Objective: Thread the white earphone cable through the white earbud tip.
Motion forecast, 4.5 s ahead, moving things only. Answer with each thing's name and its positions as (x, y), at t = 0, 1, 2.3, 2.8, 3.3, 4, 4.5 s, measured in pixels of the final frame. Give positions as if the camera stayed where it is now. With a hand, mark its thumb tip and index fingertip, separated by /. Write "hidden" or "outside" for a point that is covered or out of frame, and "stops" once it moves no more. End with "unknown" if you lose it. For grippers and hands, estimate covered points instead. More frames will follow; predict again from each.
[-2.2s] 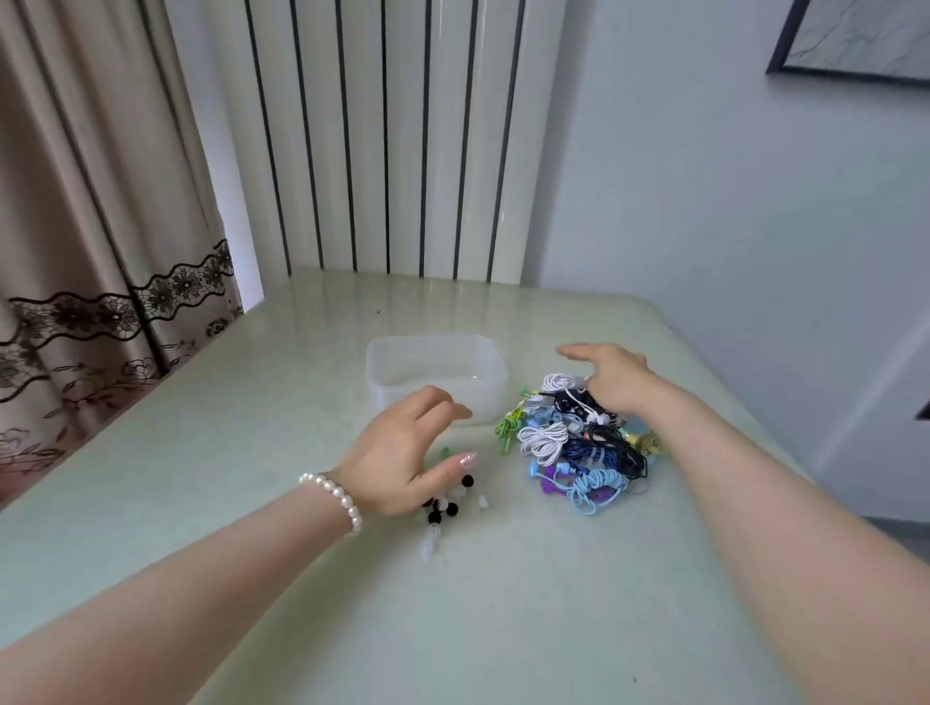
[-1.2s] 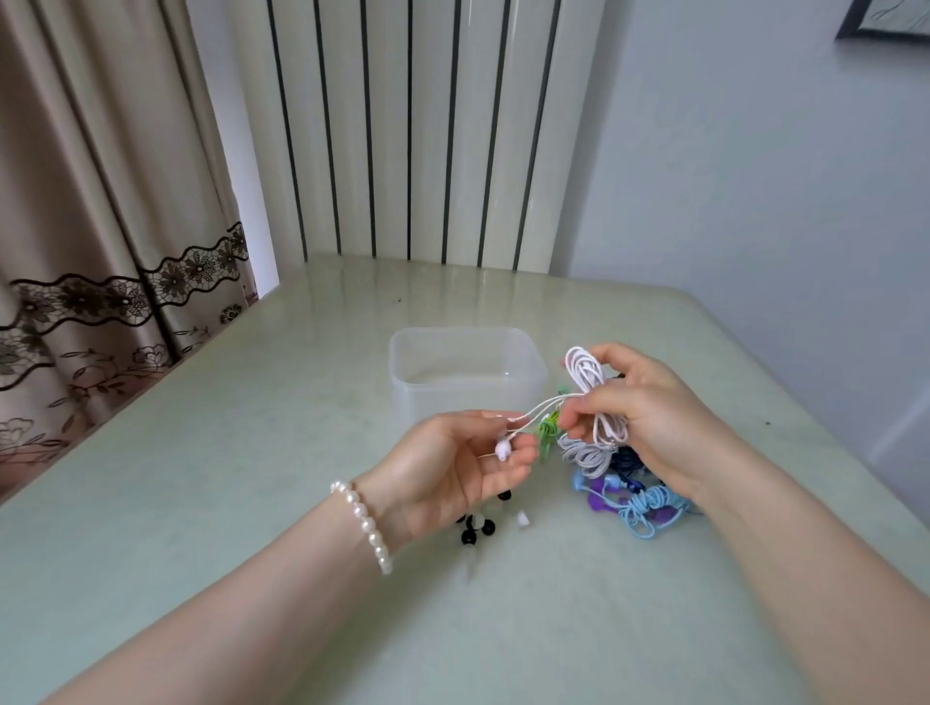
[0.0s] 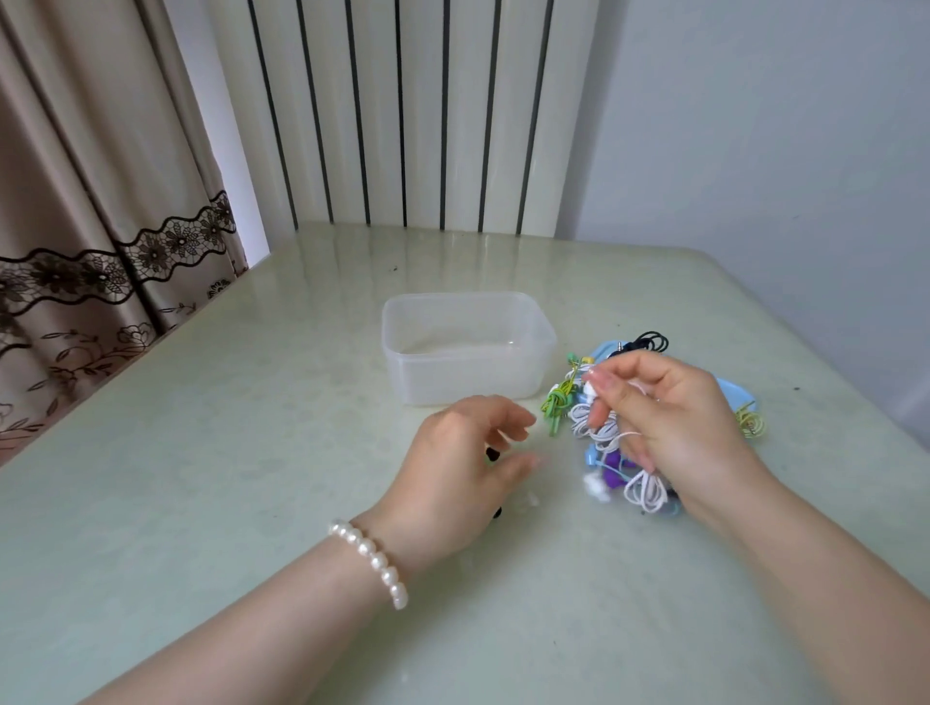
white earphones: (639, 483) (637, 494) (619, 489) (612, 493) (594, 492) (619, 491) (645, 527)
white earbud tip: hidden hidden (539, 431) (540, 432) (536, 428) (562, 396) (556, 480)
left hand: (541, 454)/(538, 424) (522, 453)/(532, 459) (534, 451)/(543, 427) (537, 460)/(545, 443) (532, 455)/(536, 435) (497, 425)/(500, 410) (473, 444)/(480, 440)
right hand: (591, 371)/(588, 386) (567, 410)/(567, 418) (556, 403)/(555, 409) (549, 406)/(552, 411) (544, 408)/(545, 420) (579, 381)/(575, 403) (566, 496)/(568, 461)

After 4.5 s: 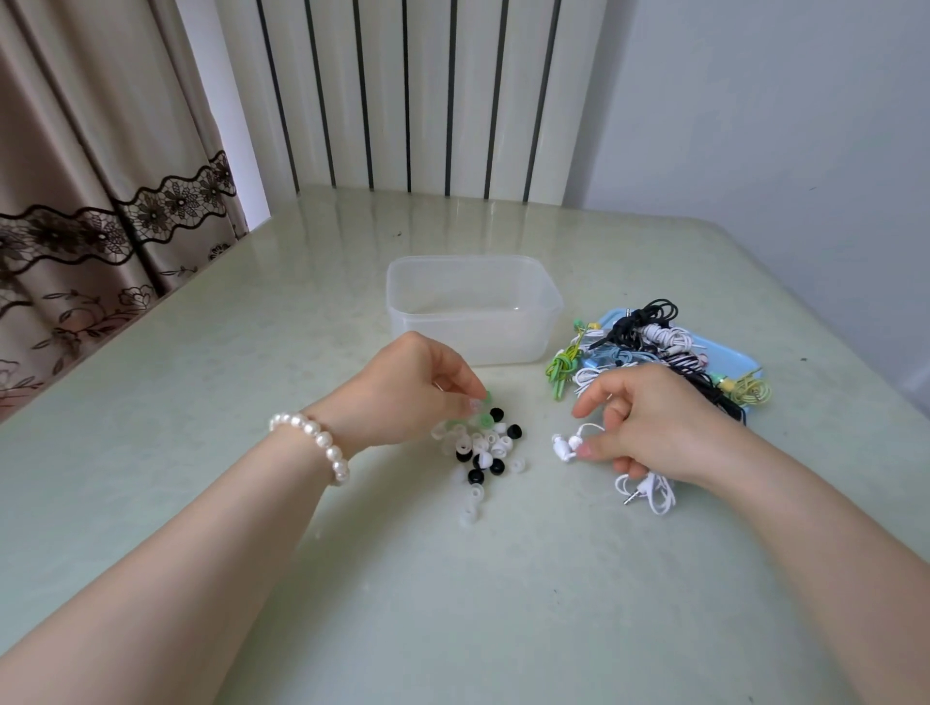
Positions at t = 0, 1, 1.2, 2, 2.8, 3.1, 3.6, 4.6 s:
white earphones: (647, 487) (622, 481) (621, 484) (666, 491) (635, 452) (626, 440) (617, 441) (627, 420)
white earbud tip: (559, 440) (550, 451) (548, 454) (560, 459) (553, 398) (549, 384) (550, 378) (553, 368)
left hand: (478, 403)/(485, 400) (481, 402)/(493, 403) (499, 420)/(505, 412) (514, 398)/(514, 405) (485, 394)/(531, 402) (557, 384)/(561, 394) (564, 374)/(568, 364) (582, 399)/(574, 362)
right hand: (570, 456)/(572, 423) (560, 447)/(538, 430) (550, 462)/(540, 450) (568, 438)/(584, 426) (559, 434)/(602, 389) (558, 417)/(601, 376) (554, 403)/(612, 359) (561, 390)/(606, 371)

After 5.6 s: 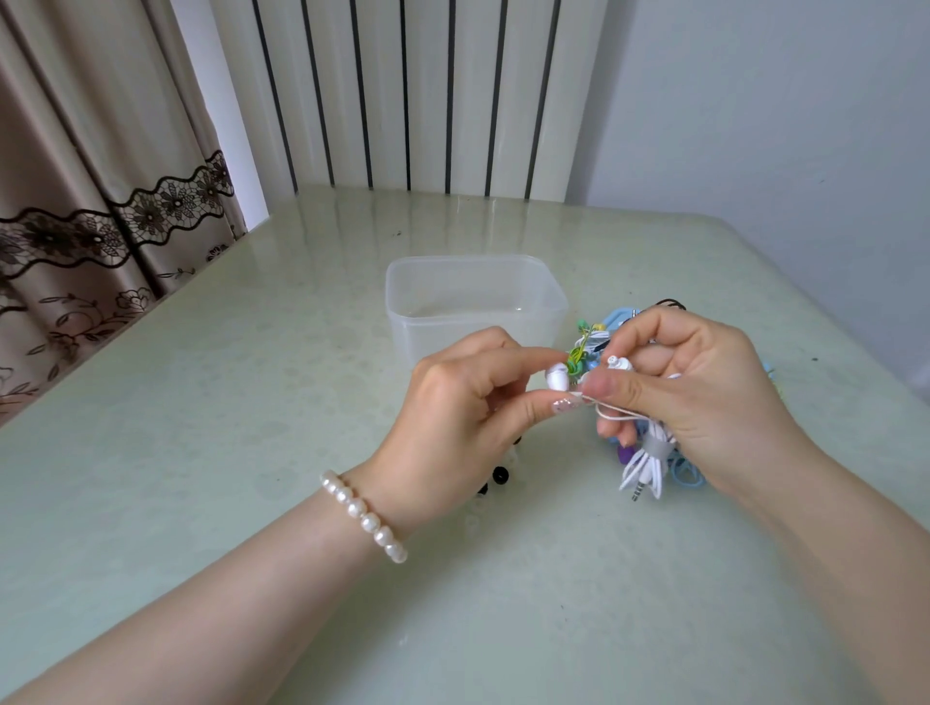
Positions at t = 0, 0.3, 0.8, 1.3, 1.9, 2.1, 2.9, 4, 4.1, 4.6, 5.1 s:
white earphones: (647, 454) (635, 451) (647, 463) (641, 478) (638, 494) (638, 493) (635, 483) (620, 529) (620, 527) (632, 495) (628, 504)
white earbud tip: (558, 371) (567, 438) (561, 470) (590, 536) (592, 539) (592, 539) (591, 538) (592, 538) (591, 539) (598, 553) (590, 565)
white earbud tip: hidden hidden hidden (542, 392) hidden hidden (539, 391) (555, 388) (555, 383) stops
left hand: (576, 385)/(571, 348) (602, 458)/(585, 436) (514, 396)/(551, 383) (543, 388)/(565, 391) (492, 416)/(522, 418) (521, 414)/(534, 406) (531, 401)/(547, 391) (542, 408)/(569, 391) (541, 399)/(570, 386) (548, 388)/(564, 387) (544, 389)/(554, 389)
right hand: (588, 387)/(611, 364) (592, 380)/(570, 365) (592, 379)/(558, 361) (579, 376)/(570, 378) (566, 387)/(570, 388) (564, 390)/(565, 388) (560, 384)/(560, 378) (568, 386)/(561, 386) (565, 381)/(557, 384) (577, 379)/(554, 377) (570, 384)/(550, 388)

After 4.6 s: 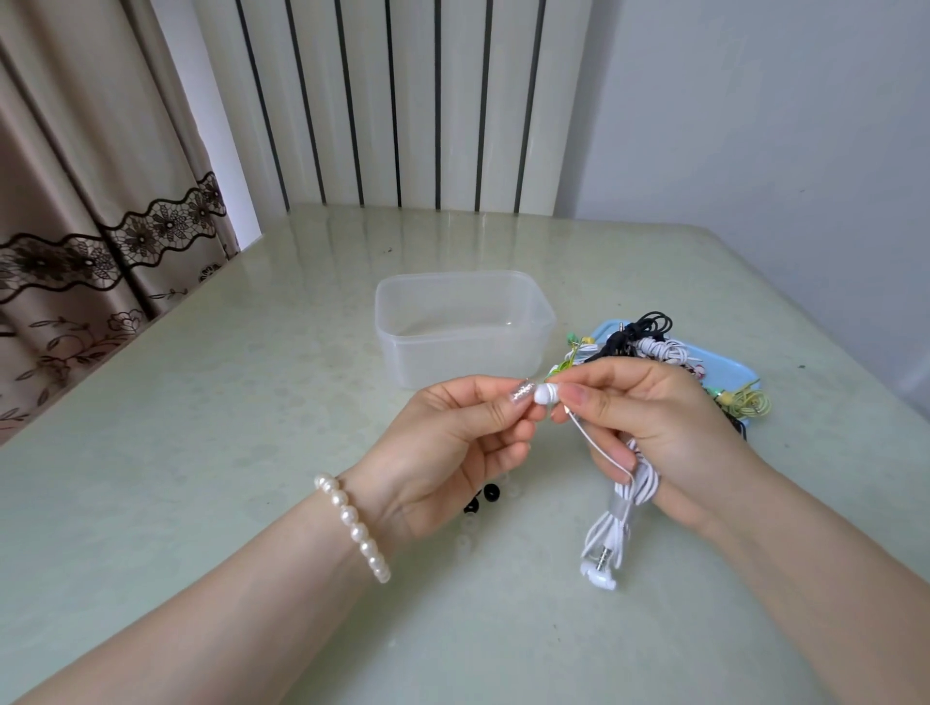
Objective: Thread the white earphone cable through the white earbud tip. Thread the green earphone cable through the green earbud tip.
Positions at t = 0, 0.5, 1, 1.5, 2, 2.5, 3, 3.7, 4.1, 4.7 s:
white earphones: (616, 512) (613, 520) (521, 234) (476, 321) (447, 337) stops
green earphones: (564, 366) (564, 366) (564, 366) (564, 366) (544, 396) (600, 276) (563, 367) (590, 485) (632, 445) (621, 430)
white earbud tip: (587, 570) (579, 582) (482, 280) hidden hidden hidden hidden hidden hidden hidden
white earbud tip: (539, 394) (538, 397) (516, 141) hidden hidden hidden hidden hidden hidden hidden
left hand: (534, 405)/(549, 404) (530, 406)/(541, 406) (469, 371)/(471, 380) (481, 402)/(485, 411) (464, 400)/(468, 408) (475, 386)/(483, 388) (497, 383)/(508, 363) (533, 410)/(546, 411) (486, 359)/(500, 373) (486, 406)/(486, 393)
right hand: (562, 395)/(540, 394) (555, 401)/(536, 404) (523, 160)/(518, 155) (502, 275)/(502, 277) (526, 348)/(556, 351) (607, 279)/(610, 279) (595, 367)/(569, 343) (512, 448)/(492, 392) (568, 400)/(541, 373) (564, 402)/(540, 392)

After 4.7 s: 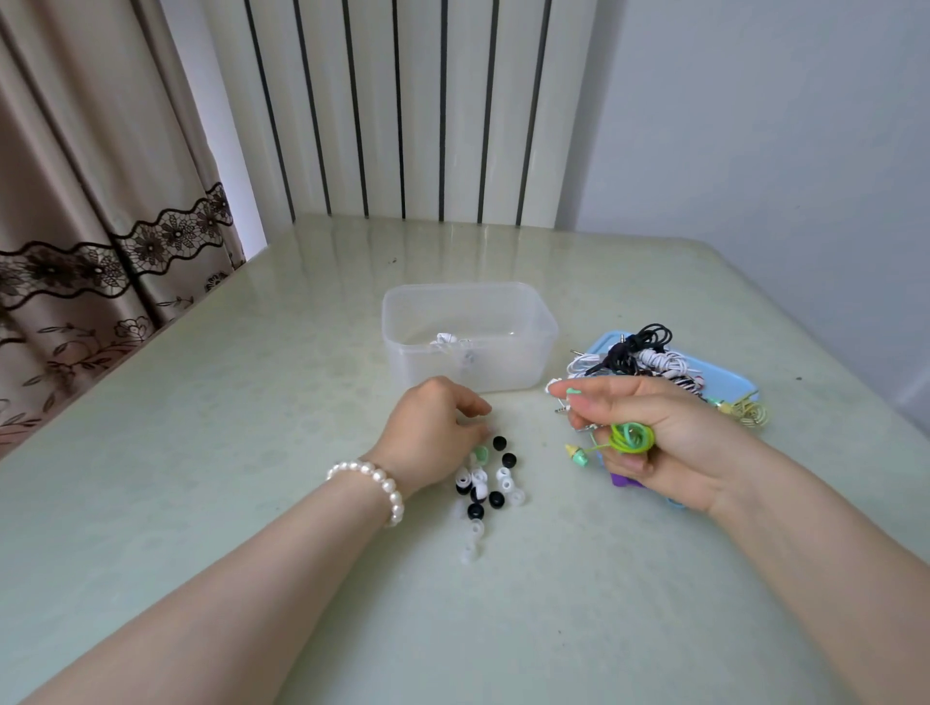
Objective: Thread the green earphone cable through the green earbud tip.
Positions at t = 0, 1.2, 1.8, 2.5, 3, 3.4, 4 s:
green earphones: (628, 438) (591, 465) (576, 465) (607, 431) (639, 432) (597, 486) (607, 462)
green earbud tip: hidden (534, 405) (540, 403) (556, 383) (574, 373) hidden hidden
left hand: (490, 415)/(490, 402) (531, 410)/(543, 411) (534, 416)/(554, 412) (528, 402)/(548, 394) (551, 449)/(561, 436) (539, 412)/(521, 432) (476, 425)/(475, 425)
right hand: (569, 412)/(545, 401) (551, 399)/(540, 385) (542, 395)/(543, 393) (572, 365)/(564, 387) (589, 367)/(571, 374) (530, 419)/(511, 416) (555, 393)/(553, 390)

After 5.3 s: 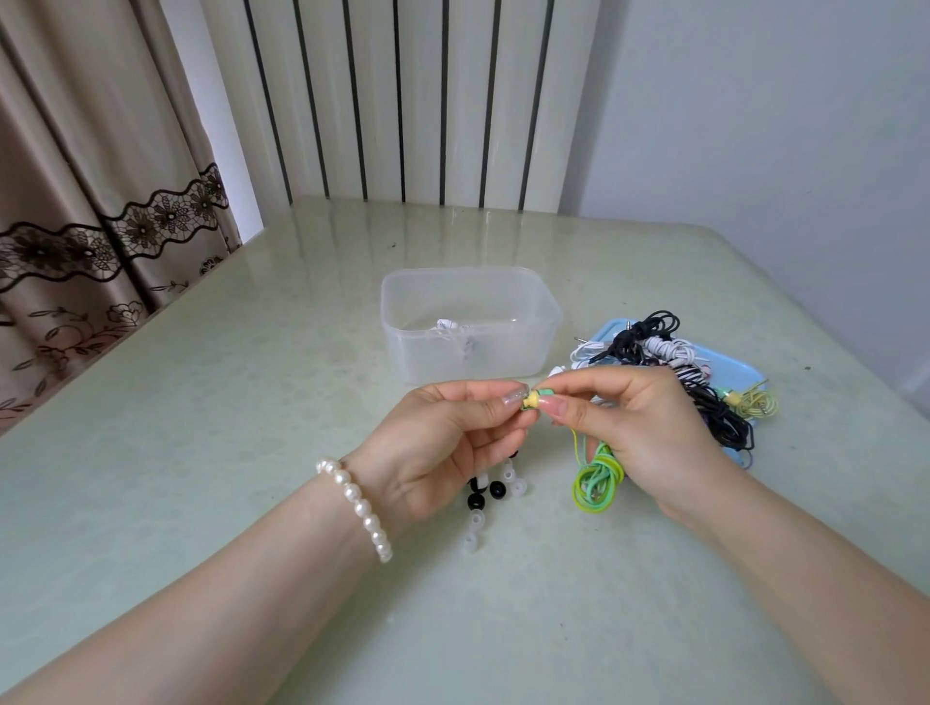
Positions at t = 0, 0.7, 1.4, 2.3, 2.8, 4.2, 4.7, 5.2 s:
green earphones: (597, 478) (597, 481) (590, 480) (602, 466) (605, 473) (570, 475) (611, 452) (614, 454)
green earbud tip: (525, 401) (526, 407) (533, 403) (529, 383) (531, 389) (537, 387) (536, 383) (541, 378)
left hand: (522, 407)/(531, 396) (520, 404)/(528, 397) (527, 407)/(535, 398) (521, 398)/(531, 384) (524, 398)/(530, 387) (530, 399)/(542, 390) (530, 392)/(531, 376) (533, 389)/(544, 385)
right hand: (541, 403)/(531, 390) (536, 404)/(538, 395) (538, 395)/(541, 394) (550, 380)/(545, 372) (546, 383)/(544, 376) (551, 384)/(537, 377) (551, 389)/(542, 385) (558, 385)/(541, 380)

